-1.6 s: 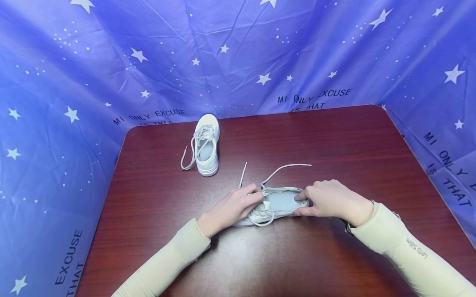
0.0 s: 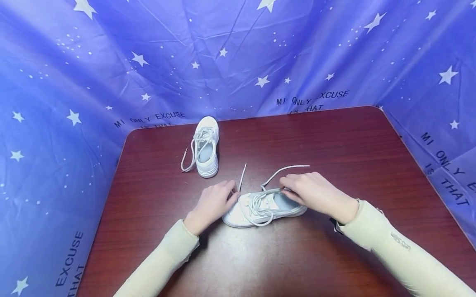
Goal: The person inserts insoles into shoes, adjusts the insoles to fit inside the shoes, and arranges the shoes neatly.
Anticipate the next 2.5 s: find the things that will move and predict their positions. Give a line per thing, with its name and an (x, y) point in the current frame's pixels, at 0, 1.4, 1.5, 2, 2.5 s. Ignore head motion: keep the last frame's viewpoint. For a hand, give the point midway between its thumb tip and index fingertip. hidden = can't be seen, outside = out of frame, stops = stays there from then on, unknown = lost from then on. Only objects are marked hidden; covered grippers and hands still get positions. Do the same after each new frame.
white lace-up sneaker: (264, 208) (271, 169) (272, 159) (262, 140) (252, 145)
left hand: (243, 194) (224, 176) (226, 176) (228, 179) (232, 180)
right hand: (294, 193) (291, 161) (291, 152) (280, 133) (270, 139)

